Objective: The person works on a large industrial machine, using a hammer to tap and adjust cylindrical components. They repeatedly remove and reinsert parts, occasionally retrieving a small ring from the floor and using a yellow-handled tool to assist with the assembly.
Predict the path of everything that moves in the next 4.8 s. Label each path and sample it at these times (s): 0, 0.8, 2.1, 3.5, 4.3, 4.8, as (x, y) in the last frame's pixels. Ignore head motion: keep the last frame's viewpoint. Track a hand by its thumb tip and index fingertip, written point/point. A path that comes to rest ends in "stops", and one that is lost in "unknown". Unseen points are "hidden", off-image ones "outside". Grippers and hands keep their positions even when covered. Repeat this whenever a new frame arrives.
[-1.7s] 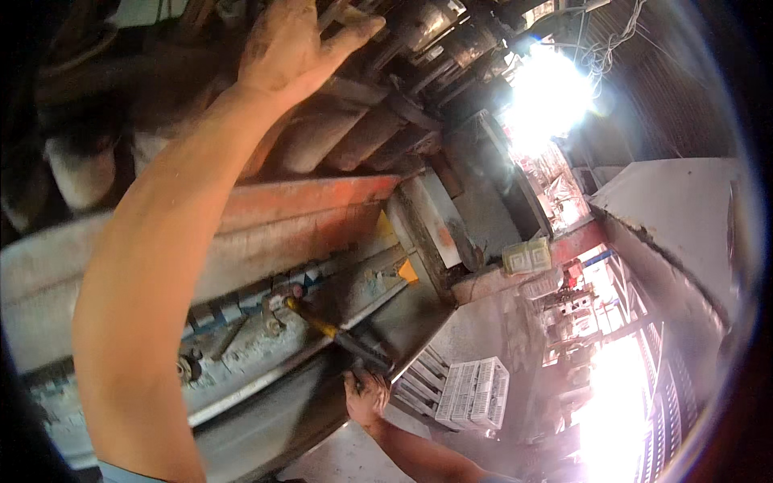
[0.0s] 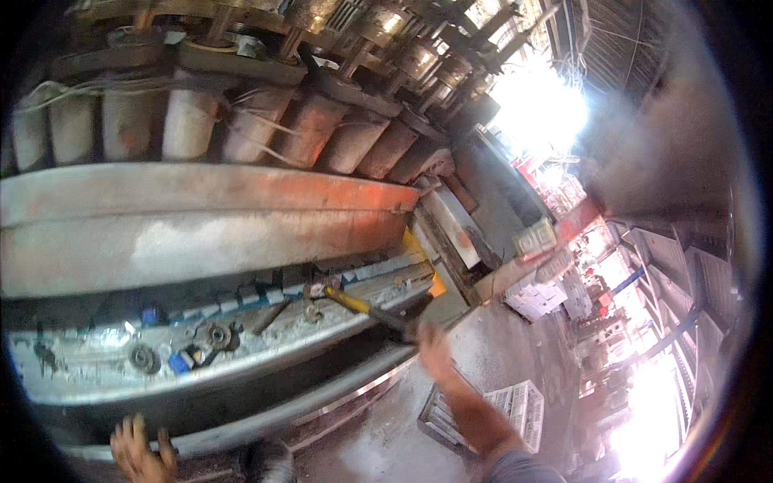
left hand: (154, 432)/(135, 415) (300, 207)/(289, 156) (385, 58)/(361, 29) stops
right hand: (402, 352)/(415, 321) (382, 372)/(383, 372) (401, 14)/(404, 11) (403, 5)/(415, 16) (409, 18)/(423, 28) (415, 19)/(422, 26)

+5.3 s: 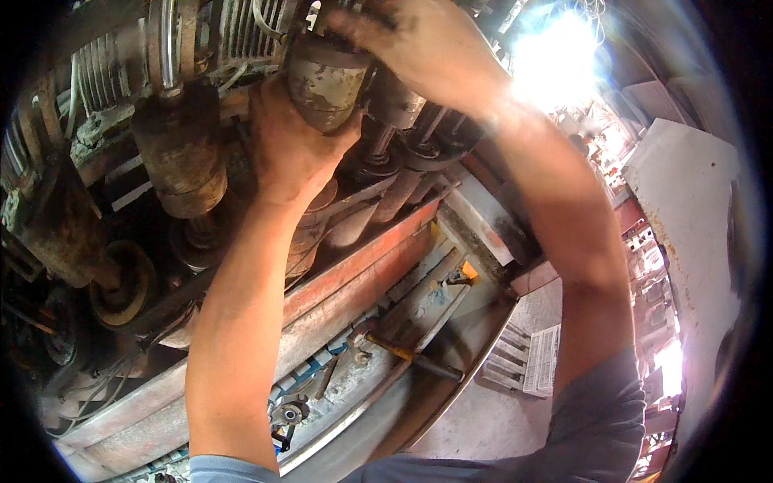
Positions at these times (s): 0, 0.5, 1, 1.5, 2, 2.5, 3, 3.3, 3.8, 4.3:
worn metal cylinder component: (326, 83) (324, 82) (343, 107) (340, 100) (338, 91) (339, 71) (343, 92) (341, 71) (303, 76) (262, 86)
left hand: (354, 113)/(295, 77) (351, 116)/(304, 72) (360, 86)/(330, 51) (369, 103)/(320, 49) (372, 96)/(334, 50) (364, 117)/(324, 64) (372, 93)/(330, 41) (366, 108)/(332, 60) (352, 110)/(323, 72) (284, 125)/(258, 100)
right hand: (368, 43)/(381, 41) (347, 17)/(320, 15) (348, 10)/(319, 19) (348, 4)/(320, 18) (346, 12)/(323, 25) (345, 25)/(322, 31) (357, 12)/(336, 23) (374, 102)/(385, 69) (401, 367)/(407, 352) (388, 373)/(389, 360)

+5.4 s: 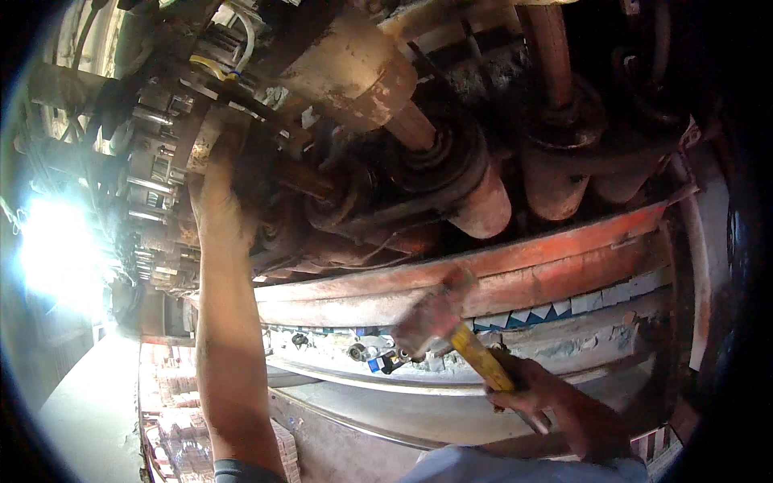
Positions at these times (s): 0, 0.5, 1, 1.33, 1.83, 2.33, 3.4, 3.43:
yellow-handled hammer with black grip: (473, 353) (361, 251) (346, 213) (351, 228) (370, 222) (371, 225) (363, 223) (364, 220)
worn metal cylinder component: (227, 145) (212, 142) (221, 142) stops
left hand: (231, 128)/(231, 112) (229, 150)/(236, 131) (227, 146)/(240, 128) (222, 144)/(240, 128) (228, 148)/(233, 127) (222, 148)/(223, 128) (229, 151)/(225, 132) (229, 151)/(225, 132)
right hand: (489, 402)/(478, 362) (387, 344)/(366, 292) (319, 198)/(322, 150) (319, 213)/(313, 173) (347, 229)/(345, 211) (348, 232)/(337, 192) (337, 225)/(341, 243) (339, 218)/(341, 233)

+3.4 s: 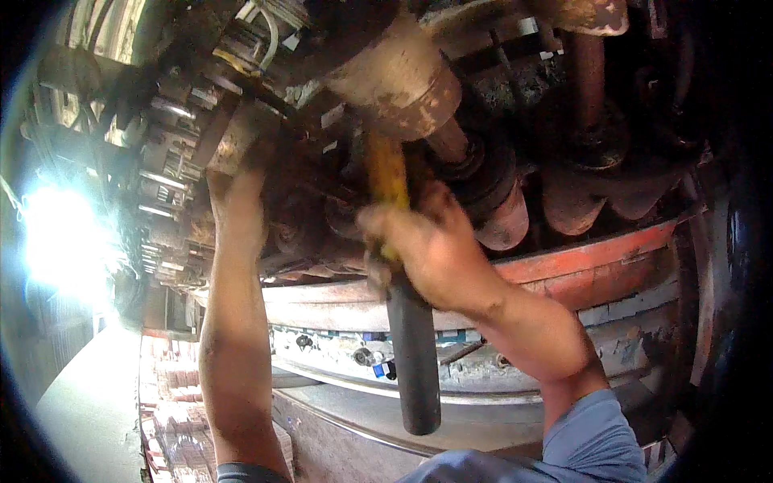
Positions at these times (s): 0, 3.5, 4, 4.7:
yellow-handled hammer with black grip: (393, 229) (550, 346) stops
worn metal cylinder component: (242, 138) hidden (287, 97) (292, 104)
right hand: (367, 227)/(368, 242) (400, 347)/(405, 343) (408, 355)/(407, 348) outside

